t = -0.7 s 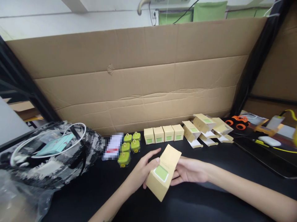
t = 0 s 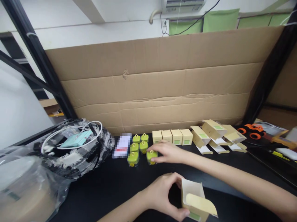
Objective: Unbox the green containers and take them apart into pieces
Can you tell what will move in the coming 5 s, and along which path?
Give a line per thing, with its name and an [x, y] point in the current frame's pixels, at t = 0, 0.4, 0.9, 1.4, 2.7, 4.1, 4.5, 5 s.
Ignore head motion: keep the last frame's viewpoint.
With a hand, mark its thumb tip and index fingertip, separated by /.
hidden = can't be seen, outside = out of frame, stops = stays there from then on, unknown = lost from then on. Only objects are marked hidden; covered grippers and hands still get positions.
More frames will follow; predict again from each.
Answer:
small tan carton with green label: [196, 201] [188, 188] [168, 157] [174, 167] hidden hidden hidden hidden
small tan carton with green label: [157, 136] [157, 136] [157, 136] [157, 136] [157, 136] [176, 177] [172, 181] [173, 174]
green-lidded clear container: [152, 157] [143, 156] stops
left hand: [187, 219]/[187, 190] [183, 200]/[183, 177] [166, 156]/[175, 160] [167, 155]/[174, 160] [176, 165]/[176, 173] [175, 168]/[166, 165] [167, 162]/[170, 177] [168, 162]/[164, 157]
right hand: [153, 160]/[148, 151] [151, 149]/[148, 140] [183, 172]/[172, 164] [187, 175]/[178, 171] [174, 135]/[171, 128] [182, 168]/[181, 170] [177, 170]/[172, 174] [185, 148]/[178, 145]

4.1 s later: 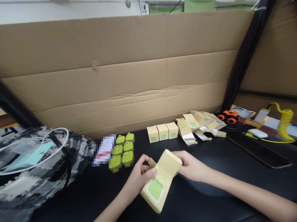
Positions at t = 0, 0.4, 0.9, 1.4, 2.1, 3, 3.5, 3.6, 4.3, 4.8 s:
small tan carton with green label: [159, 183] [156, 187] [156, 181] [169, 186] [155, 163] [160, 177] [216, 155] [225, 151] stops
small tan carton with green label: [153, 134] [153, 134] [153, 134] [153, 134] [153, 134] [153, 134] [153, 134] [153, 134] [153, 154] [158, 170]
green-lidded clear container: hidden hidden [173, 155] [137, 135] stops
left hand: [159, 170]/[151, 167] [151, 163]/[156, 178] [151, 166]/[148, 160] [165, 191]/[160, 170] [150, 160]/[153, 156] [154, 160]/[147, 160] [154, 165]/[152, 163] [155, 167]/[153, 165] [153, 171]/[149, 155] [158, 178]/[153, 157]
right hand: [166, 168]/[165, 171] [161, 172]/[157, 177] [168, 146]/[162, 144] [134, 134]/[133, 130] [154, 136]/[147, 129] [172, 184]/[160, 178] unknown

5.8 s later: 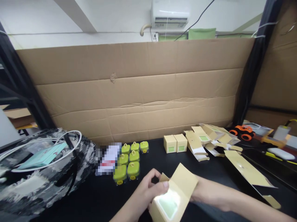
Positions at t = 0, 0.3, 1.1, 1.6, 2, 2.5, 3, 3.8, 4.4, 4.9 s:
small tan carton with green label: [172, 199] [168, 203] [186, 217] [168, 186] [170, 184] [184, 201] [221, 180] [221, 175] stops
small tan carton with green label: [170, 144] [170, 144] [170, 144] [170, 144] [170, 144] [170, 144] [170, 144] [173, 184] [174, 184] [177, 204]
left hand: [168, 183]/[163, 184] [161, 175]/[161, 189] outside/[178, 190] [160, 172]/[164, 175] [161, 172]/[166, 175] [165, 175]/[160, 172] [171, 184]/[167, 180] [172, 199]/[164, 166] [173, 200]/[162, 167] [179, 208]/[161, 182]
right hand: [175, 191]/[167, 186] [172, 185]/[169, 210] [143, 162]/[142, 151] [181, 200]/[168, 175] [182, 192]/[174, 194] [197, 212]/[177, 199] [244, 190]/[209, 166] [180, 199]/[171, 175] [181, 189]/[180, 180] [182, 189]/[191, 195]

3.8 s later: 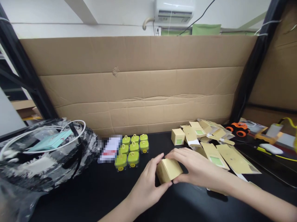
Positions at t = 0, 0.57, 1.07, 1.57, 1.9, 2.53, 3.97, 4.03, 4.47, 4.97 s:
small tan carton with green label: [169, 170] [170, 169] [171, 185] [163, 189] [163, 191] [187, 206] [165, 179] [168, 178] [176, 153] [174, 151]
green container lid with loop: hidden hidden [171, 171] [161, 165] [156, 161] [147, 156] [145, 154] stops
left hand: [168, 182]/[162, 154] [168, 182]/[160, 155] [174, 188]/[159, 167] [162, 165]/[164, 183] [162, 167]/[162, 176] outside/[169, 202] [168, 168]/[168, 166] [165, 165]/[167, 166] [167, 167]/[162, 176] [168, 182]/[167, 185]
right hand: [175, 182]/[167, 162] [176, 173]/[175, 165] [177, 172]/[184, 177] [170, 170]/[166, 201] [170, 169]/[165, 190] [146, 165]/[144, 155] [178, 208]/[162, 200] [180, 201]/[165, 193] [194, 168]/[170, 150] [182, 134]/[176, 127]

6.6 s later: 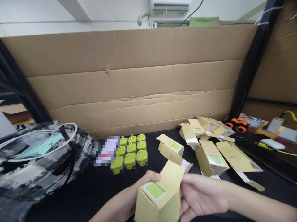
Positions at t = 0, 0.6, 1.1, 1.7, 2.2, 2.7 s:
small tan carton with green label: [172, 149] [172, 149] [176, 148] [176, 145] [176, 145] [177, 137]
small tan carton with green label: [160, 197] [179, 199] [170, 185] [159, 173] [169, 191] [180, 189]
left hand: [157, 173]/[161, 188] [174, 210]/[167, 174] [171, 194]/[164, 171] [157, 165]/[168, 168] [170, 183]/[156, 162] [189, 212]/[183, 183]
right hand: [170, 178]/[167, 206] [151, 148]/[148, 138] [170, 141]/[167, 134] [178, 187]/[173, 186] [176, 168]/[168, 163] [172, 141]/[170, 137]

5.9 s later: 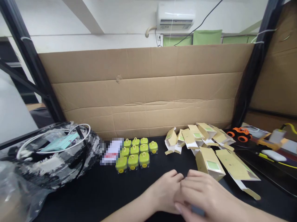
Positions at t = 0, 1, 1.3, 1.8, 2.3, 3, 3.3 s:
green container lid with loop: [144, 157] [159, 173] [156, 167] [165, 162] [165, 165] stops
clear container base with yellow emblem: [144, 165] [159, 182] [156, 175] [149, 163] [145, 162] stops
green container lid with loop: [153, 146] [153, 146] [153, 146] [153, 146] [154, 147] [176, 151] [180, 158]
right hand: [177, 204]/[173, 212] [161, 176]/[159, 172] [157, 162]/[156, 164] [166, 155]/[168, 157] [151, 144]/[151, 141] [173, 145]/[175, 148] [169, 147]/[168, 148]

